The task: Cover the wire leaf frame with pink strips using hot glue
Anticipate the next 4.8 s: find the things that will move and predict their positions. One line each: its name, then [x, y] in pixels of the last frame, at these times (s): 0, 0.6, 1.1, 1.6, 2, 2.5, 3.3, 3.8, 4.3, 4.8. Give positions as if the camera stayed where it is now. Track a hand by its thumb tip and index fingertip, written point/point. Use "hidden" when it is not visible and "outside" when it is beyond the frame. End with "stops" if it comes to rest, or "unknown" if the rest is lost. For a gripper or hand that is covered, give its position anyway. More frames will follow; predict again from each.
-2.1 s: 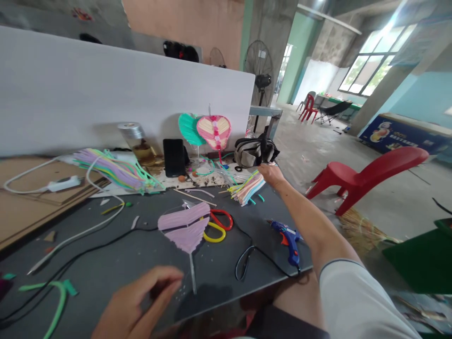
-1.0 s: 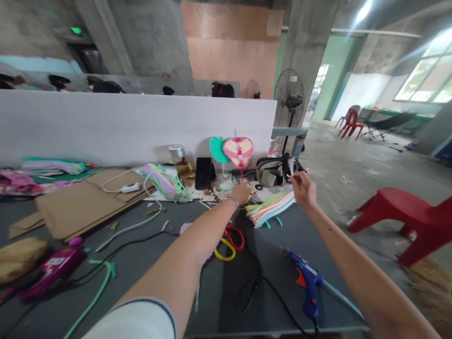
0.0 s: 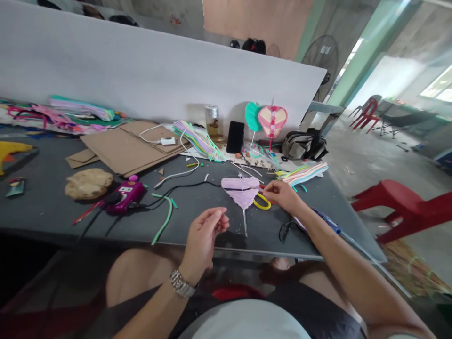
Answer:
pink strip-covered wire leaf frame: [242, 191] [241, 191] [245, 195] [264, 232] [269, 242] [266, 243] [263, 241] [267, 246] [262, 249] [261, 251]
long pale pink strip: [300, 224] [290, 200] [281, 179] [303, 216] [306, 230] [313, 229] [296, 253] [304, 235] [302, 243] [305, 242]
left hand: [225, 211]/[226, 211] [228, 202]/[227, 199] [235, 204]/[232, 205] [252, 238]/[249, 240] [258, 242]/[255, 239] [256, 244]/[255, 241] [255, 245]/[252, 244] [249, 228]/[251, 231] [251, 224]/[248, 216] [245, 217]/[246, 217]
right hand: [263, 194]/[264, 196] [250, 170]/[252, 168] [265, 177]/[266, 172] [288, 212]/[289, 205] [291, 225]/[291, 216] [312, 212]/[299, 212] [272, 245]/[264, 248] [290, 227]/[284, 228] [274, 232]/[265, 232] [273, 234]/[262, 232]

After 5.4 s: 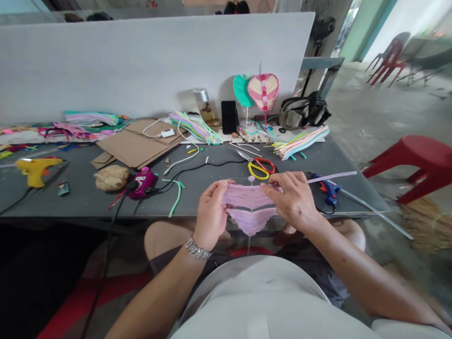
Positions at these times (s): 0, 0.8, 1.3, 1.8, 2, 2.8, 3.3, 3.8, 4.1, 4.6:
long pale pink strip: [291, 184] [274, 177] [279, 178] [280, 180] stops
left hand: [229, 180]/[232, 184] [236, 178]/[233, 180] [239, 179]/[237, 182] [236, 178]/[238, 182] [237, 179]/[240, 184] [237, 180]/[239, 184] [238, 180]/[240, 184] [227, 178]/[226, 174] [195, 189]/[198, 190] [207, 198]/[204, 198]
right hand: [269, 188]/[260, 189] [273, 177]/[270, 179] [266, 181]/[260, 183] [261, 187]/[256, 188] [255, 183]/[256, 177] [256, 190]/[253, 179] stops

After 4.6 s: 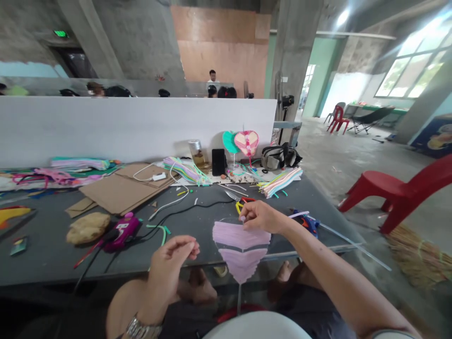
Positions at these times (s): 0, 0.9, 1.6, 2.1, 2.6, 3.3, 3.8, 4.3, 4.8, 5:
left hand: [196, 243]/[193, 243] [189, 259]/[190, 270] [192, 258]/[186, 264] [195, 258]/[188, 260] [194, 258]/[190, 261] [196, 263]/[192, 261] [201, 262]/[197, 254] [205, 254]/[199, 264] [208, 253]/[200, 264] [198, 236]/[196, 244]

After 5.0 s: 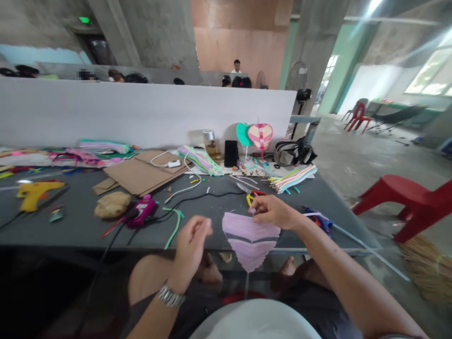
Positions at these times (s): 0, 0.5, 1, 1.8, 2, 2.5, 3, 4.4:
left hand: [212, 222]/[210, 230] [230, 213]/[229, 217] [230, 211]/[230, 215] [231, 212]/[229, 214] [221, 210]/[228, 213] [228, 215]/[227, 220] [229, 215]/[226, 216] [228, 221]/[225, 223]
right hand: [254, 224]/[252, 214] [252, 223]/[253, 215] [251, 222]/[252, 216] [256, 221]/[255, 221] [254, 222]/[255, 222] stops

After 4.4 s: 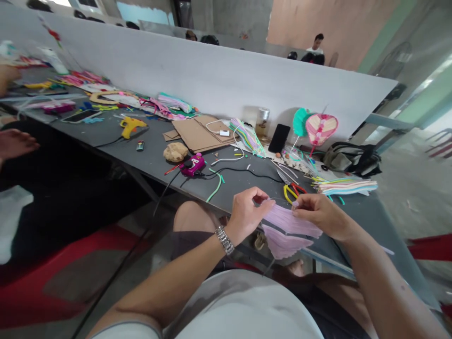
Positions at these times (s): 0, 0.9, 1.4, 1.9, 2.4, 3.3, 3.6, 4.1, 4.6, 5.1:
pink strip-covered wire leaf frame: [287, 232] [286, 230] [286, 230] [287, 229] [288, 233] [289, 225] [283, 225] [277, 222] [276, 222] [268, 220]
long pale pink strip: [325, 226] [324, 222] [323, 222] [326, 223] [329, 225] [330, 247] [268, 258] [247, 237] [249, 240] [244, 227]
left hand: [272, 202]/[268, 202] [275, 201]/[267, 206] [273, 199]/[267, 205] [271, 200]/[269, 204] [276, 204]/[270, 207] [262, 192]/[257, 191] [270, 187]/[265, 187] [275, 190]/[273, 183] [271, 192]/[273, 189] [268, 194]/[265, 194]
right hand: [291, 215]/[295, 215] [295, 216]/[293, 211] [296, 216]/[294, 211] [297, 215]/[296, 211] [297, 217]/[295, 214] [357, 243]/[327, 238] [291, 201]/[287, 205] [283, 201]/[286, 202] [280, 203]/[283, 205] [274, 207]/[277, 207]

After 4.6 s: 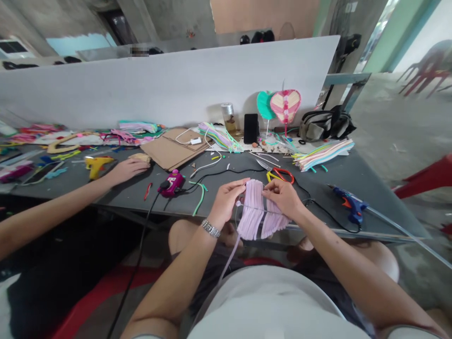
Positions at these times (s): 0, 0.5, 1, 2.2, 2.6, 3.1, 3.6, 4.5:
long pale pink strip: [238, 239] [234, 227] [235, 239] stops
blue hot glue gun: [352, 204] [352, 204] [352, 204] [352, 204] [355, 202] [323, 199] [279, 208] [269, 208]
left hand: [247, 186]/[250, 181] [248, 187]/[245, 188] [256, 190]/[252, 191] [260, 192]/[257, 191] stops
right hand: [261, 192]/[265, 192] [260, 197]/[262, 196] [253, 189]/[254, 192] [365, 207]/[370, 217] [345, 197]/[354, 207] [311, 207]/[312, 206] [281, 212]/[284, 211] [278, 212]/[280, 211]

